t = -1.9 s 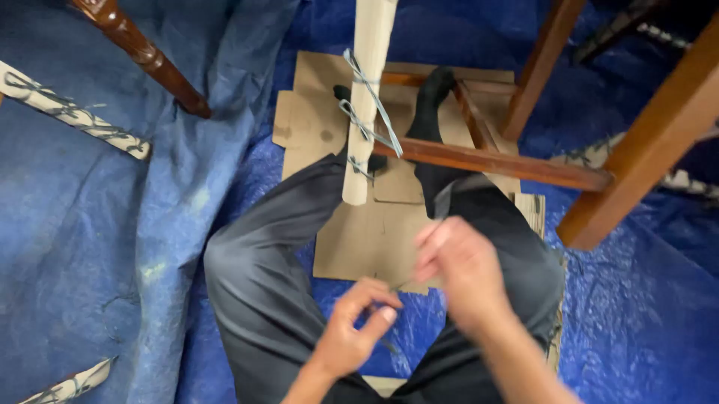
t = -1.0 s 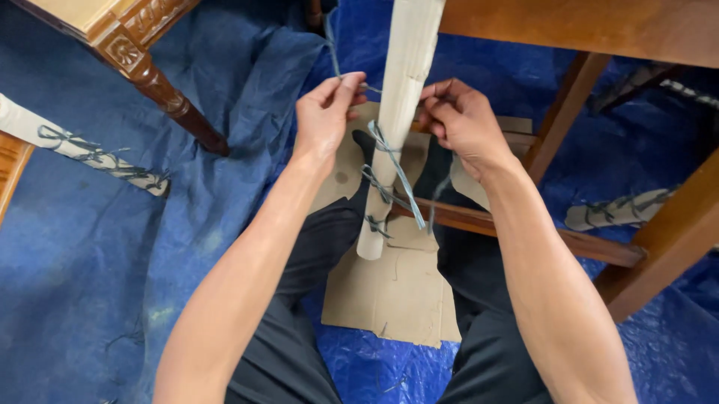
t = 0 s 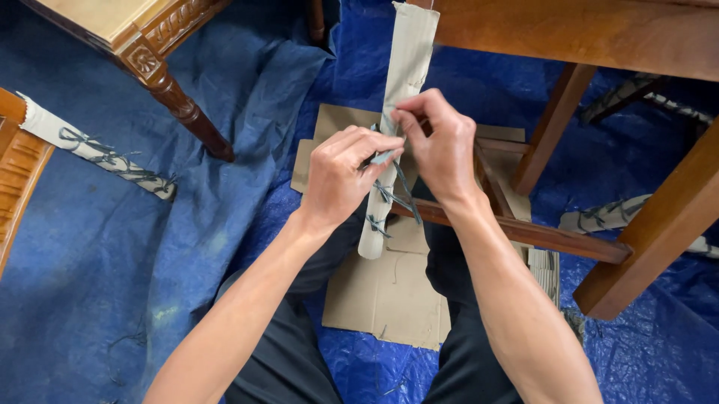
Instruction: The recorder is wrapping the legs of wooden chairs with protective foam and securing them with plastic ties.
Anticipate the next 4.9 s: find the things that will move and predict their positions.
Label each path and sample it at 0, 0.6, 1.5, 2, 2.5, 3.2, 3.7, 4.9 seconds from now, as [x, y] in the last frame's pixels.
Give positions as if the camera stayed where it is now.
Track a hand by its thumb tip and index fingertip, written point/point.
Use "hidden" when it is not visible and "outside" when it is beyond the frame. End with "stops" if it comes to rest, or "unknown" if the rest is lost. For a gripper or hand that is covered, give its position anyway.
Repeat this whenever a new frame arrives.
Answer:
grey-green plastic tie: [391, 126] [388, 119] [395, 120] [395, 116] [398, 105] [389, 113] [399, 109] [395, 113]
left hand: [394, 155]/[397, 141] [367, 122]/[373, 107] [406, 110]/[410, 117] [393, 117]/[401, 125] [392, 132]/[388, 81] [357, 103]/[361, 104] [354, 99]/[357, 99] [396, 137]/[392, 133]
right hand: [398, 110]/[403, 106] [401, 117]/[398, 113] [414, 115]/[409, 101] [414, 120]/[415, 113] [416, 118]/[411, 111] [408, 105]/[405, 106] [455, 117]/[450, 120] [395, 108]/[397, 102]

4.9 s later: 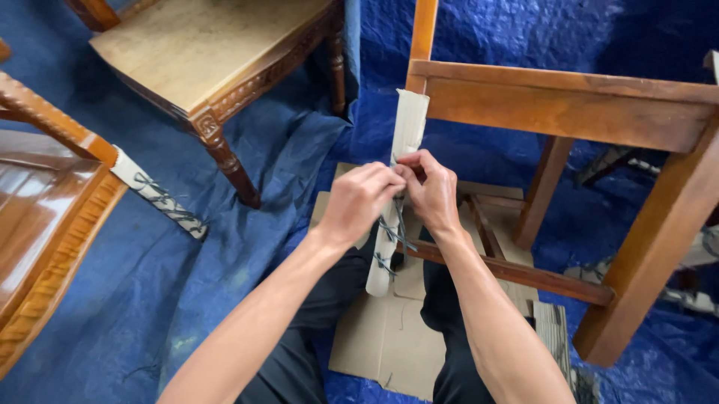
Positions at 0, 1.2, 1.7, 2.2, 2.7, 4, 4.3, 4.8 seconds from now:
left hand: [399, 187]/[396, 184] [392, 161]/[393, 174] [373, 150]/[371, 160] [303, 300]/[286, 300] [309, 281]/[304, 277] outside/[378, 388] outside/[412, 389] unknown
right hand: [400, 166]/[402, 161] [393, 177]/[396, 169] [415, 177]/[416, 180] [529, 358]/[540, 338] [569, 402]/[565, 396] outside outside outside

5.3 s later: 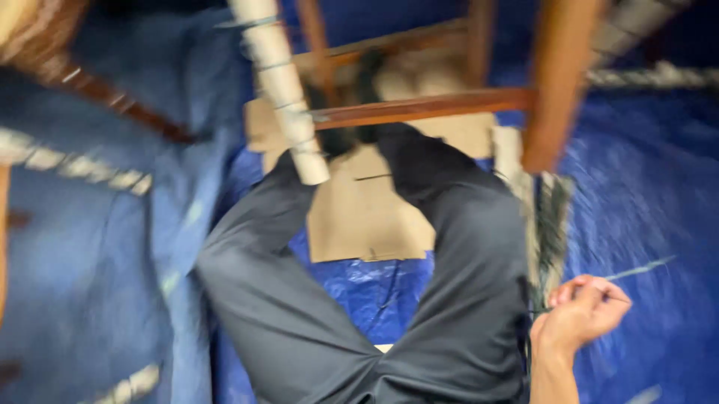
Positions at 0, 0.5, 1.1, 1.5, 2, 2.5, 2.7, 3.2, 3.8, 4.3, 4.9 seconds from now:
grey-green plastic tie: [601, 281] [354, 109] outside outside outside outside outside outside outside outside outside
left hand: outside [197, 220]/[209, 222] outside outside outside outside outside outside outside outside outside
right hand: [597, 282]/[596, 289] [386, 115]/[391, 117] outside outside outside outside outside outside outside outside outside

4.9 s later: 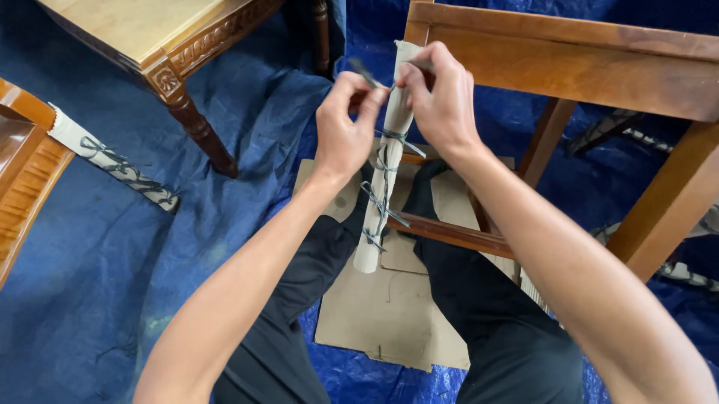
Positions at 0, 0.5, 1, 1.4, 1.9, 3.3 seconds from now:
grey-green plastic tie: [393, 85] [403, 81] [407, 72] [410, 77] [407, 75] [413, 77]
left hand: [374, 84]/[370, 90] [393, 49]/[399, 46] [407, 83]/[405, 68] [405, 79]/[406, 71] [407, 76]/[399, 69] [395, 86]/[388, 86]
right hand: [405, 62]/[411, 67] [404, 73]/[404, 71] [410, 73]/[406, 69] [412, 60]/[419, 59] [415, 74]/[420, 71] [425, 53]/[440, 60]

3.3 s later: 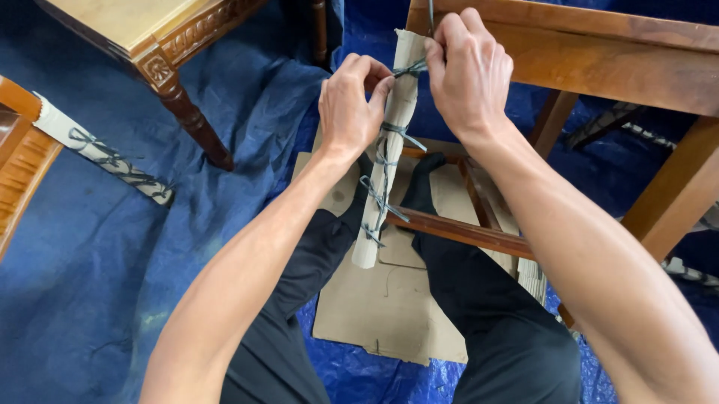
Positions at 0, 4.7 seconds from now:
right hand: [423, 44]/[438, 52] [380, 326]/[377, 326]

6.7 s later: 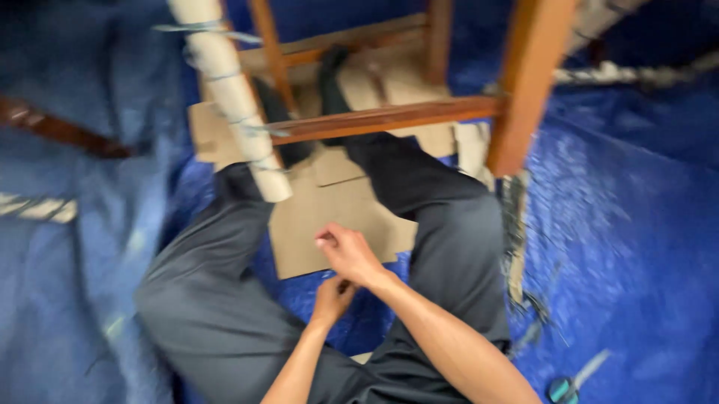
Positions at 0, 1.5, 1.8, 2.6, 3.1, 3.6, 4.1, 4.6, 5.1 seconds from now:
tangled bunch of plastic ties: [535, 316] [589, 256] [599, 199] [529, 165] hidden hidden hidden hidden hidden
grey-green plastic tie: hidden hidden hidden hidden hidden [496, 257] [539, 311] [403, 331] [294, 289]
left hand: [357, 285]/[355, 282] [355, 302]/[356, 298] [356, 300]/[357, 298] [343, 297]/[341, 291] [333, 300]/[334, 295] [339, 287]/[343, 282] [376, 304]/[375, 277] [352, 314]/[364, 312] [250, 274]/[274, 269]
right hand: [322, 242]/[323, 236] [590, 263]/[584, 269] [593, 216]/[587, 218] [414, 283]/[420, 259] [440, 275]/[439, 257] [494, 258]/[491, 257] [514, 296]/[507, 299] [347, 300]/[338, 286] [329, 309]/[333, 318]

